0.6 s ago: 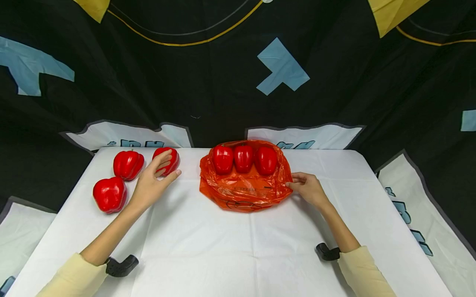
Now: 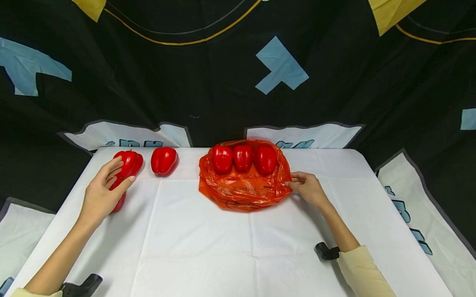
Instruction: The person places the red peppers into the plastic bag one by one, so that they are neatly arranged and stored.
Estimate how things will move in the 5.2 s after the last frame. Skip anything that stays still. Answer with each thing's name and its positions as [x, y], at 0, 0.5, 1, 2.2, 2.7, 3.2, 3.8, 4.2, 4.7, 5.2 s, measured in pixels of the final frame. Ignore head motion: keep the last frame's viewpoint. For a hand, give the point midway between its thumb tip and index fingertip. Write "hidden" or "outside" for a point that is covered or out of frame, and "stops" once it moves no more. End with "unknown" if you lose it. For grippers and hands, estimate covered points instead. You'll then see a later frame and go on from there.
red bell pepper: [116, 200] [116, 200] [116, 200] [109, 194] [108, 193] [134, 185] [187, 183] [213, 181] [242, 178] [260, 178]
left hand: [123, 167] [100, 177] [97, 183] [102, 185] [100, 184] [124, 178] [177, 177] [206, 174] [234, 172] [254, 172]

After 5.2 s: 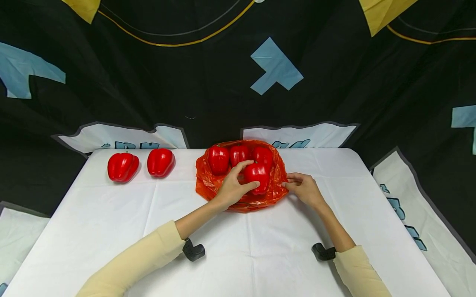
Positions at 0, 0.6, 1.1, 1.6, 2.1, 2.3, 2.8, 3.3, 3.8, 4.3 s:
red bell pepper: [257, 178] [265, 182] stops
left hand: [250, 172] [260, 177] [261, 178] [261, 176] [261, 176] [261, 176] [256, 174] [235, 170] [194, 161] [148, 156]

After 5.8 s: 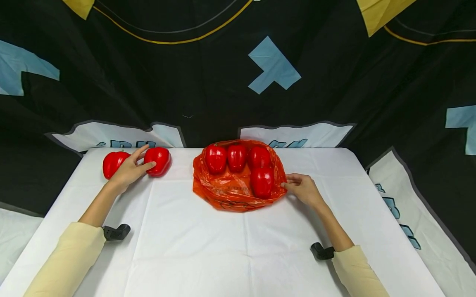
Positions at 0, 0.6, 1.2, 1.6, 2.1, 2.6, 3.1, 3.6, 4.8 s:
red bell pepper: [157, 162] [157, 162] [157, 162] [158, 162] [165, 161] [188, 164] [214, 169] [232, 176] [238, 182]
left hand: [147, 154] [149, 155] [148, 155] [148, 155] [155, 155] [179, 158] [206, 163] [224, 170] [232, 177]

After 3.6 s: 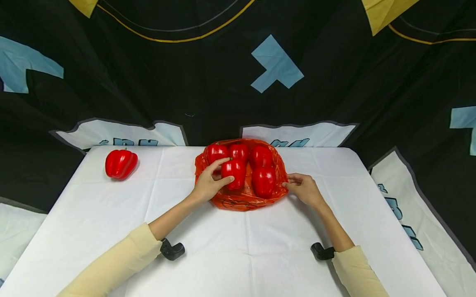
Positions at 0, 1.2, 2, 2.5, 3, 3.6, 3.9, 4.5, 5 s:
red bell pepper: [234, 175] [240, 181] stops
left hand: [226, 168] [234, 175] [234, 173] [234, 174] [234, 173] [234, 174] [234, 173] [225, 170] [185, 156]

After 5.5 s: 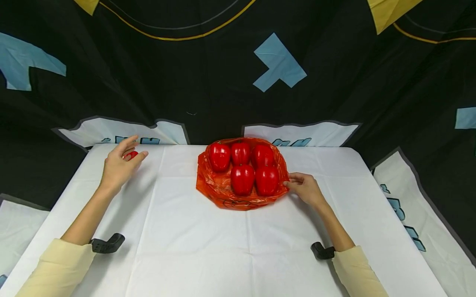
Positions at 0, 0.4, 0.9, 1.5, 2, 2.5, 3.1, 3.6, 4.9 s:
red bell pepper: [129, 156] [129, 156] [125, 162] [127, 161] [131, 162] [149, 163] [176, 168] [193, 171] [219, 177]
left hand: [138, 143] [123, 147] [121, 153] [123, 156] [126, 156] [145, 156] [168, 161] [184, 165] [210, 171]

